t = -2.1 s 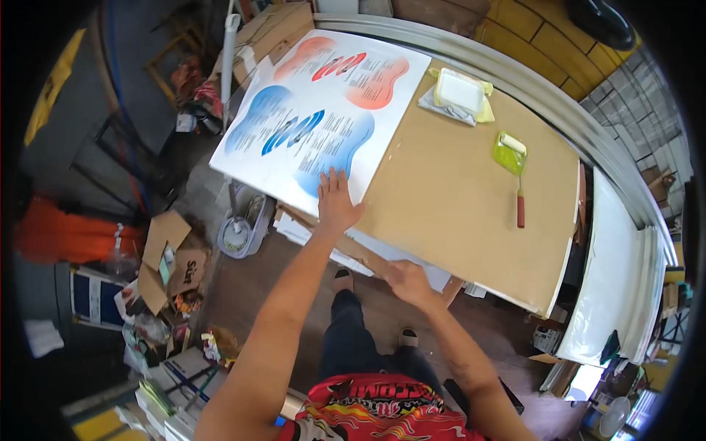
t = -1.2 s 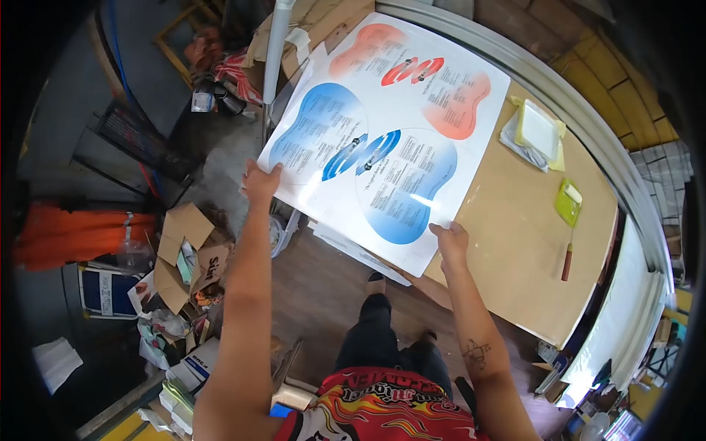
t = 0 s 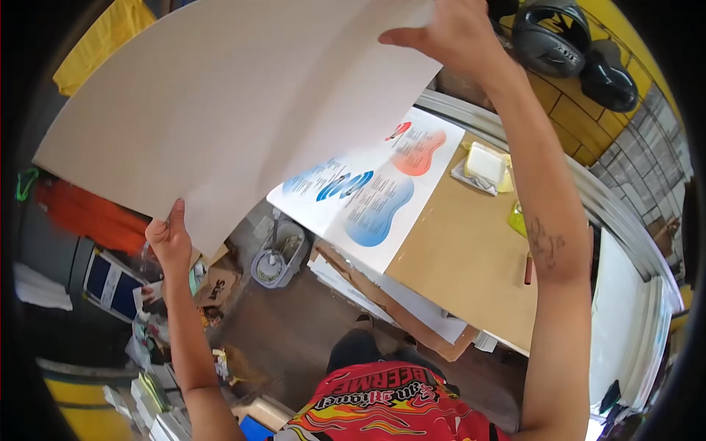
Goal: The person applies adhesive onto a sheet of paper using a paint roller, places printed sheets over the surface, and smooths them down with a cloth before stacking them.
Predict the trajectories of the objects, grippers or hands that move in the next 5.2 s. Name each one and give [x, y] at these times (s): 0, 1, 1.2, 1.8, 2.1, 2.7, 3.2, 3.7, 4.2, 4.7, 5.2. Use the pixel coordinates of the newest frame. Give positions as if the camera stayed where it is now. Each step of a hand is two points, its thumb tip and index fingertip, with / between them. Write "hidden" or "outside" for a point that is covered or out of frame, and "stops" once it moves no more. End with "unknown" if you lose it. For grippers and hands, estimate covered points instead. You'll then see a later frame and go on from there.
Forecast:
glossy printed sheet with white back: [232, 105] [308, 195] [304, 191] [250, 191] [212, 207] [283, 264] [401, 404] [389, 313] [510, 317] [528, 379] [500, 401]
left hand: [180, 203]/[180, 196] [242, 282]/[261, 270] [236, 270]/[253, 263] [214, 266]/[204, 260] [165, 260]/[154, 249] [97, 155]/[108, 127] outside [32, 258]/[40, 226] [482, 389]/[514, 401] [427, 363]/[449, 320] [444, 332]/[449, 327]
right hand: [387, 1]/outside [343, 248]/[326, 239] [345, 256]/[332, 247] [251, 188]/[229, 159] [235, 206]/[212, 184] [180, 172]/[185, 159] [472, 418]/[484, 414] outside [556, 360]/[585, 328] [530, 391]/[532, 375] outside

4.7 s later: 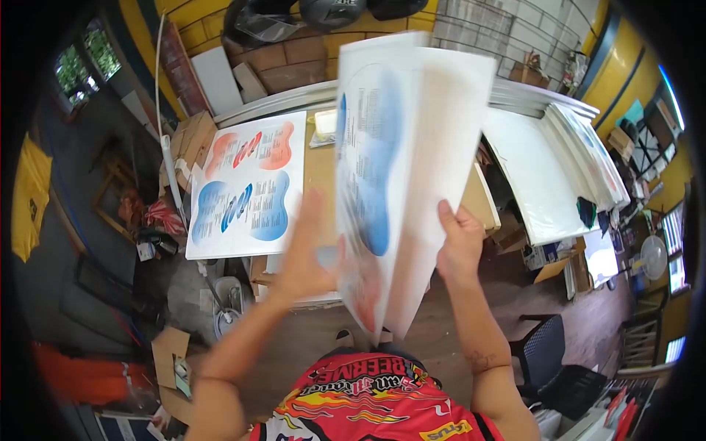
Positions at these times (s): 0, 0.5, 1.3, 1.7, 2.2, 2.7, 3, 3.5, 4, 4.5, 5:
glossy printed sheet with white back: [403, 176] [442, 230] [411, 248] [410, 250] [406, 242] [402, 243] stops
left hand: [344, 246]/[318, 192] [349, 227]/[351, 222] [390, 220]/[376, 197] [385, 227]/[375, 206] [387, 210]/[377, 191] [388, 200]/[378, 184] [392, 225]/[380, 201] [316, 249]/[317, 258] [314, 249]/[315, 261] [316, 248]/[315, 261] [377, 224]/[361, 203]
right hand: [442, 202]/[433, 194] [508, 298]/[538, 301] [493, 222]/[491, 225] [485, 218]/[491, 214] [474, 206]/[478, 195] [439, 210]/[445, 192] [440, 215]/[440, 201] [487, 230]/[492, 240] [488, 227]/[493, 237] [487, 226]/[493, 235] [416, 171]/[434, 161]

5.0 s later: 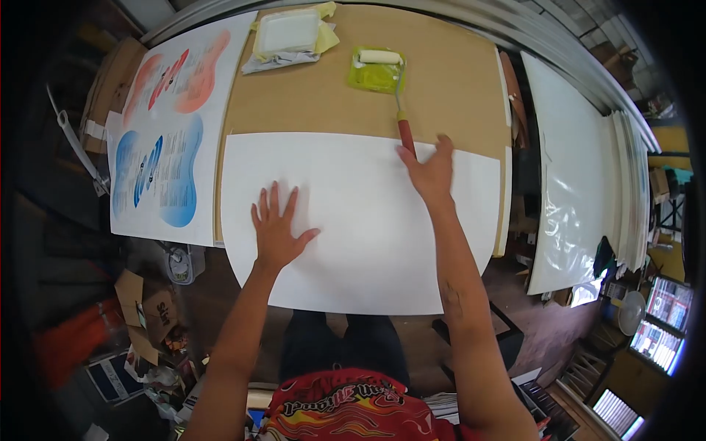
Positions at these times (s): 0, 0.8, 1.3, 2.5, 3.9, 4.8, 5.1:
paint roller with red handle: [398, 101] [419, 86] [429, 74] [329, 34] [509, 171] [494, 153] [429, 138]
left hand: [313, 229]/[291, 192] [333, 210]/[312, 178] [317, 221]/[309, 188] unknown
right hand: [402, 151]/[442, 137] [422, 119]/[418, 127] [424, 110]/[419, 122] [344, 62]/[350, 58] [548, 194]/[547, 184] [533, 164]/[527, 152] [473, 143]/[469, 133]

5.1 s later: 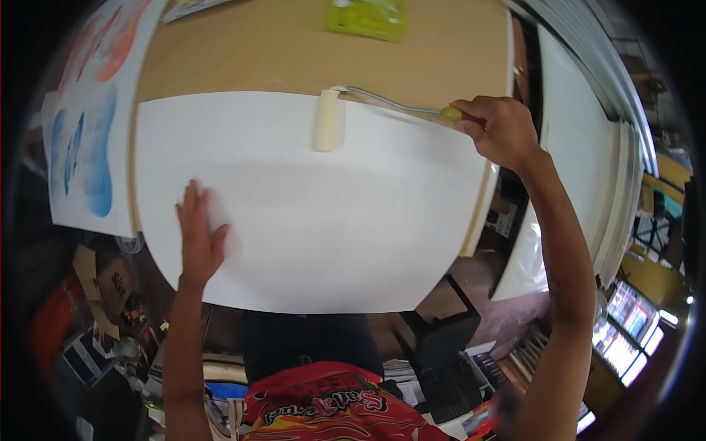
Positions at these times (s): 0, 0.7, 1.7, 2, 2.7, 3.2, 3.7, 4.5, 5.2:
paint roller with red handle: [397, 106] [170, 95] [508, 194] [488, 258] [462, 283] [460, 277] [474, 276] [457, 222] [402, 221]
left hand: [224, 223]/[206, 189] [217, 235]/[211, 210] [219, 233]/[217, 209] [217, 232]/[216, 207] [217, 233]/[217, 208] [217, 233]/[218, 209] [222, 233]/[217, 208] [223, 232]/[184, 216] [222, 231]/[179, 226]
right hand: [462, 124]/[459, 108] [212, 78]/[213, 71] [543, 233]/[544, 220] [481, 321]/[490, 299] [455, 331]/[468, 310] [445, 326]/[462, 305] [474, 325]/[483, 305] [512, 255]/[499, 236] [469, 249]/[448, 231]

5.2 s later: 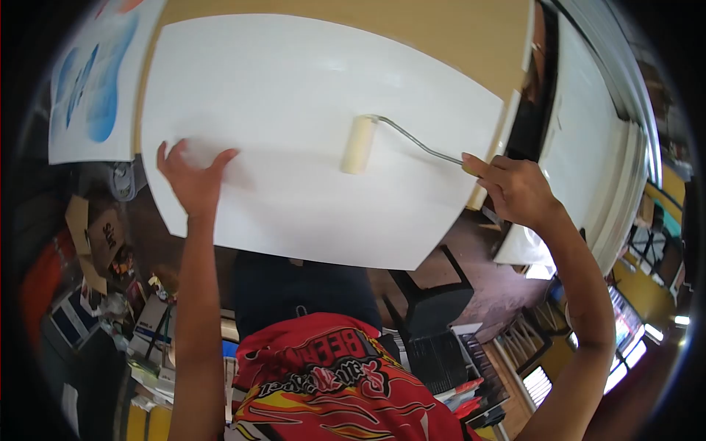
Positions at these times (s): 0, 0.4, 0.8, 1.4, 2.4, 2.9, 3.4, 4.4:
glossy printed sheet with white back: [309, 143] [309, 135] [313, 137] [322, 129] [332, 155] [321, 152] [317, 155] [307, 138]
paint roller with red handle: [421, 146] [298, 114] [173, 113] [182, 157] [158, 165] [190, 156] [235, 99] [301, 143]
left hand: [228, 147]/[183, 141] [165, 170]/[157, 173] [157, 178]/[163, 183] [159, 174]/[164, 188] [163, 183]/[173, 191] [163, 183]/[170, 194] [161, 180]/[171, 187] [161, 178]/[171, 178]
right hand: [486, 183]/[467, 160] [380, 146]/[346, 120] [219, 125]/[195, 109] [201, 229]/[211, 215] [141, 225]/[157, 209] [168, 218]/[187, 203] [213, 160]/[232, 157] [291, 206]/[299, 197]

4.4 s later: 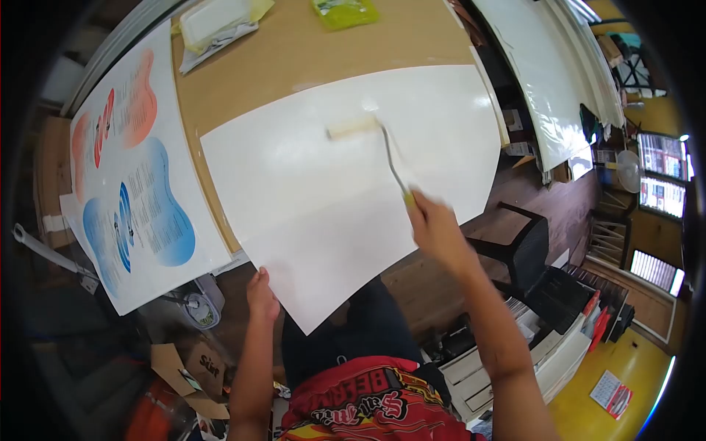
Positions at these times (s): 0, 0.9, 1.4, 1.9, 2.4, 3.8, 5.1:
glossy printed sheet with white back: [351, 182] [357, 179] [359, 174] [362, 170] [359, 178] [356, 170] [362, 177]
paint roller with red handle: [389, 158] [440, 162] [440, 124] [455, 128] [458, 176] [487, 131] [512, 82]
right hand: [411, 202]/[409, 196] [423, 212]/[418, 214] [414, 130]/[403, 138] [421, 141]/[412, 151] [482, 219]/[479, 208] [503, 165]/[500, 161] [535, 110]/[530, 115]

